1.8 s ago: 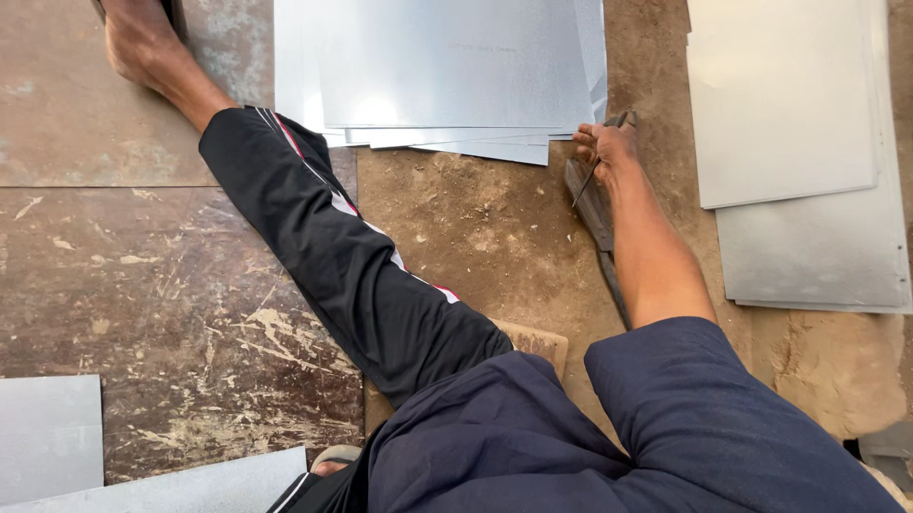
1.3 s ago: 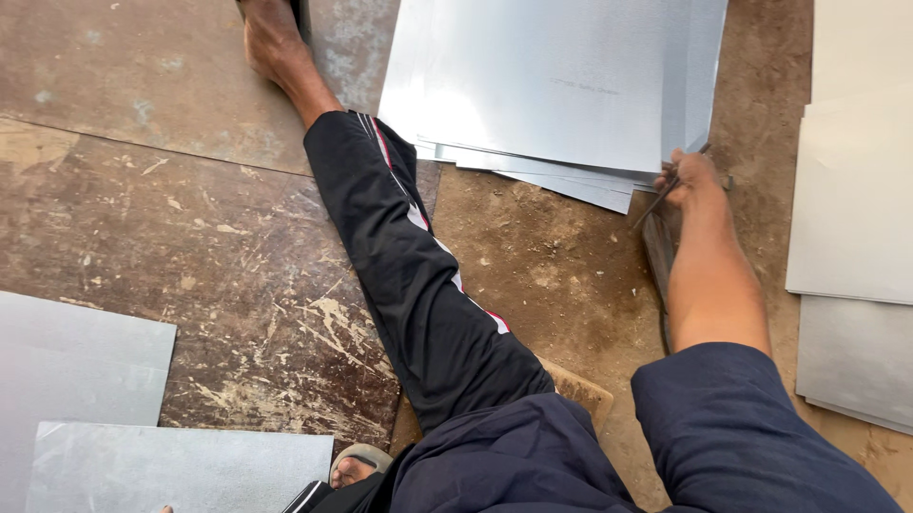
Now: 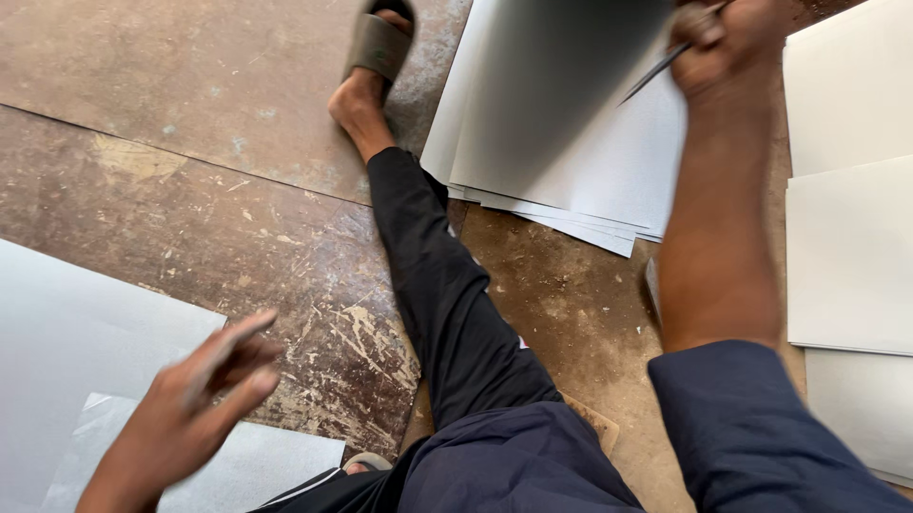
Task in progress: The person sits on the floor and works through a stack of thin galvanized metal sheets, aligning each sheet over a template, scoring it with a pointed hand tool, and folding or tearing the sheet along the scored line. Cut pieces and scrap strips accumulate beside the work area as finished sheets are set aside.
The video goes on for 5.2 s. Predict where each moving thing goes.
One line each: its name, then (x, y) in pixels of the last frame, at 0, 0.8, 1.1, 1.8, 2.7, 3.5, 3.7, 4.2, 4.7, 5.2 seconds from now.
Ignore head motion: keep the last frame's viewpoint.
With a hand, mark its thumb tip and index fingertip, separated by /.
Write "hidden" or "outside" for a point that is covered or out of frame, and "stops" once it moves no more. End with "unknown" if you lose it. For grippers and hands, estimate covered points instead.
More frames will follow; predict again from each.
pointed metal scriber: hidden (516, 219) (452, 233) (268, 318) (333, 405) (363, 376) (366, 359) (299, 350) (272, 384) (267, 416)
large galvanized metal sheet: hidden (459, 84) (289, 113) (193, 292) (249, 282) stops
small rectangular metal template sheet: (200, 470) (200, 470) (200, 470) (200, 470) (282, 502) outside outside (169, 421) (182, 444) (192, 468)
left hand: (273, 371)/(272, 313) (354, 173)/(342, 186) (187, 253)/(162, 284) outside outside outside outside outside outside outside

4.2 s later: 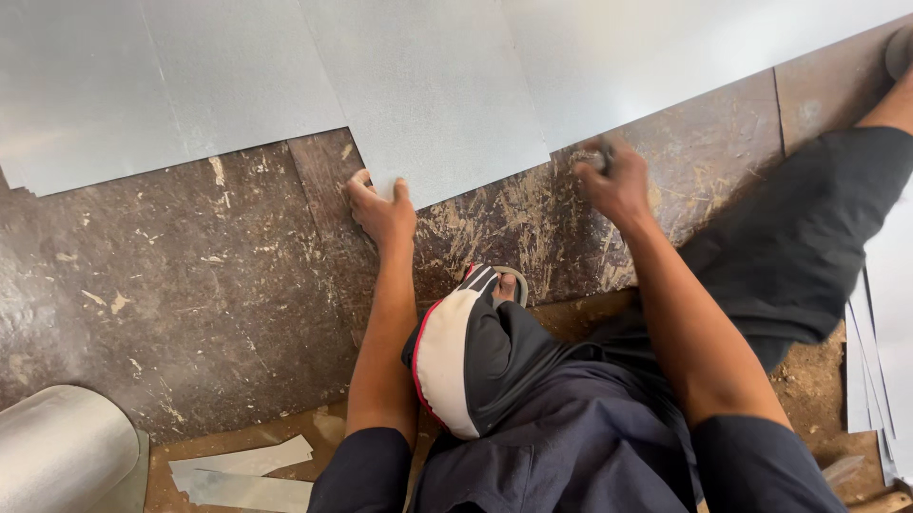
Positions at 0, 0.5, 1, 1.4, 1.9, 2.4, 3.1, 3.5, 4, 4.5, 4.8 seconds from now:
pointed metal scriber: (595, 161) (540, 154) (513, 171) (510, 170) (517, 173) (516, 175) (530, 144) (530, 147) (524, 150) stops
small rectangular metal template sheet: (425, 71) (397, 84) (361, 119) (373, 141) (382, 148) (385, 152) (372, 91) (381, 93) (374, 94) (380, 92) (384, 95)
left hand: (395, 181)/(360, 173) (370, 202)/(366, 205) (386, 250)/(337, 228) (387, 251)/(341, 231) (386, 251)/(340, 232) (387, 251)/(339, 231) (386, 241)/(343, 223) (386, 242)/(343, 221) (273, 29)/(220, 33) (267, 9)/(233, 22) (266, 9)/(231, 19)
right hand: (584, 167)/(585, 162) (530, 172)/(539, 174) (500, 203)/(503, 174) (498, 195)/(494, 144) (505, 202)/(501, 151) (502, 200)/(498, 158) (508, 160)/(524, 161) (513, 162)/(529, 163) (511, 162)/(525, 166) stops

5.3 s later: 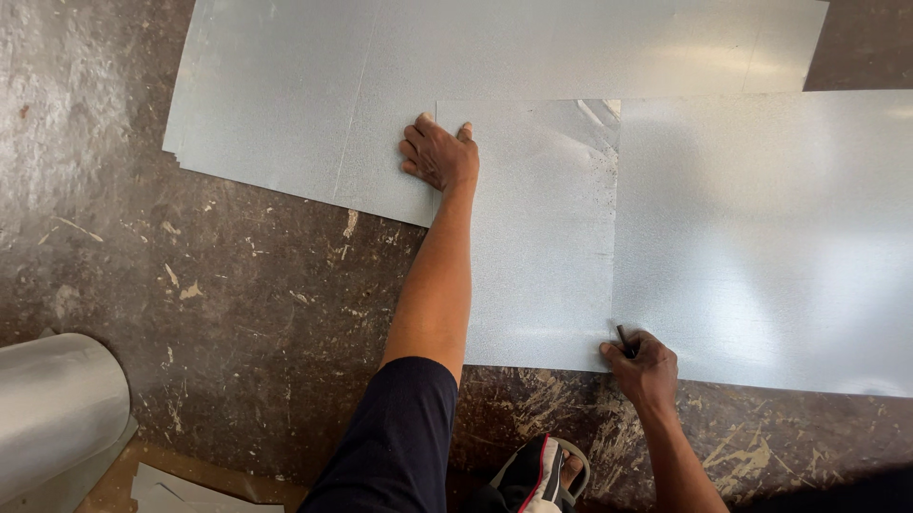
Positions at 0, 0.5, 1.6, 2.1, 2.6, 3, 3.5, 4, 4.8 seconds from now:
pointed metal scriber: (626, 345) (625, 342) (640, 328) (629, 317) (632, 316) (637, 310) (638, 311) (630, 315) (665, 131)
small rectangular metal template sheet: (528, 234) (527, 234) (510, 228) stops
right hand: (606, 347)/(618, 355) (603, 345)/(616, 356) (605, 324)/(626, 342) (610, 318)/(623, 315) (609, 321)/(635, 327) (613, 317)/(641, 319) (607, 311)/(643, 314) (606, 320)/(633, 333) (663, 114)/(643, 139)

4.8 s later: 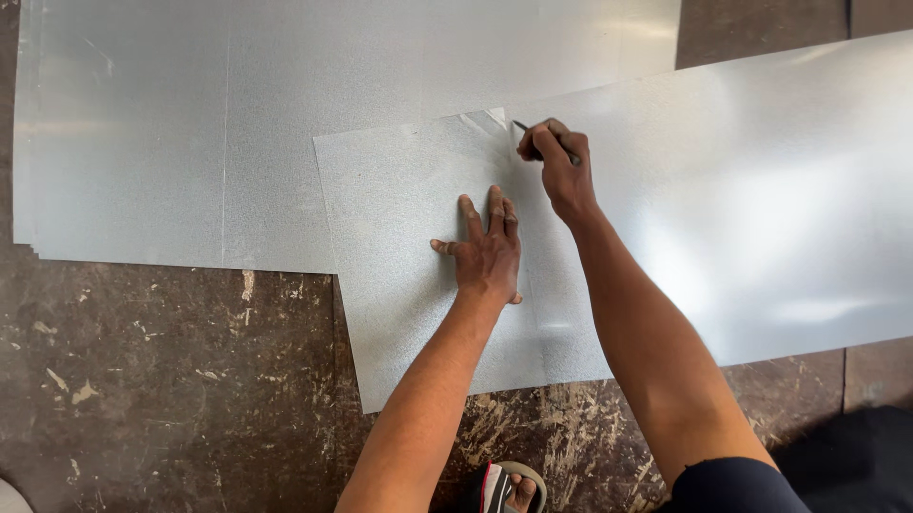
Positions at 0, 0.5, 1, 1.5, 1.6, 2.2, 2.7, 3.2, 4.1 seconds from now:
pointed metal scriber: (545, 141) (536, 137) (570, 377) (585, 341) (576, 333) (609, 442) (557, 381) (599, 434) (676, 403)
small rectangular metal template sheet: (428, 256) (428, 256) (428, 256) (428, 256) (428, 256) (428, 256) (432, 251) (491, 286) (560, 168)
left hand: (515, 307)/(506, 201) (516, 307)/(508, 204) (520, 307)/(510, 212) (541, 385)/(518, 301) (540, 385)/(518, 302) (529, 375)/(516, 309) (432, 400)/(391, 358) (411, 381)/(396, 369) (433, 229)/(398, 183)
right hand: (538, 125)/(526, 152) (519, 133)/(522, 156) (562, 369)/(569, 392) (580, 335)/(573, 360) (573, 331)/(568, 354) (593, 435)/(571, 428) (546, 385)/(543, 379) (561, 421)/(568, 450) (656, 399)/(657, 400)

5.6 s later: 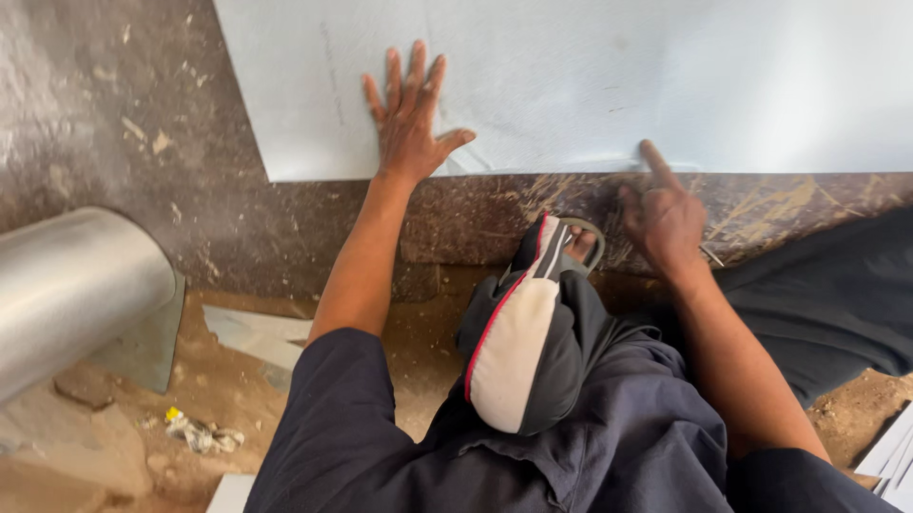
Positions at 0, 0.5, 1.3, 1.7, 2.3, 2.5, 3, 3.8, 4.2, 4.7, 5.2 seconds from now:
pointed metal scriber: (685, 237) (687, 133) (697, 137) (693, 137) (699, 124) (700, 126) (702, 130) (688, 130) (672, 129) (749, 106) outside
small rectangular metal template sheet: (549, 50) (550, 52) (552, 57) outside stops
left hand: (487, 130)/(450, 45) (470, 144)/(426, 77) (465, 146)/(445, 101) (461, 150)/(440, 93) (459, 139)/(446, 94) (460, 140)/(446, 94) (464, 150)/(447, 101) (463, 149)/(445, 106) (621, 72)/outside (647, 70)/outside (646, 71)/outside
right hand: (630, 183)/(647, 181) (652, 133)/(665, 144) (662, 135)/(673, 145) (655, 132)/(668, 139) (660, 123)/(674, 137) (662, 124)/(678, 139) (662, 126)/(680, 136) (666, 130)/(672, 136) (648, 133)/(668, 141) (740, 66)/(701, 112) outside

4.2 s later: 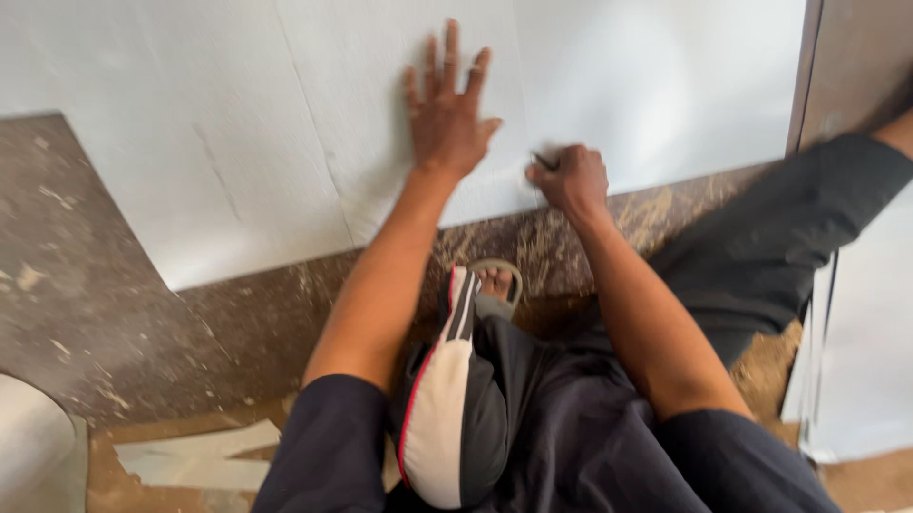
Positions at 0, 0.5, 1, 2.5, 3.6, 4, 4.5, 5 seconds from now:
pointed metal scriber: (548, 164) (595, 142) outside (565, 125) (664, 150) (622, 159) (573, 169) (586, 166)
large galvanized metal sheet: (442, 78) (442, 78) (442, 78) (442, 78) (453, 46) (351, 69) (309, 114) (309, 114)
small rectangular metal template sheet: (414, 78) (414, 78) (414, 78) (414, 78) (408, 41) (290, 69) (459, 81) (488, 98)
left hand: (491, 126)/(476, 53) (512, 121)/(487, 13) (511, 123)/(490, 1) (529, 203)/(501, 109) (434, 158)/(396, 111) (321, 176)/(279, 128) (435, 164)/(394, 108) (396, 173)/(344, 100)
right hand: (529, 171)/(548, 174) (578, 114)/(562, 151) outside (566, 119)/(559, 150) (661, 135)/(658, 144) (532, 192)/(550, 216) (553, 171)/(567, 178) (565, 169)/(575, 178)

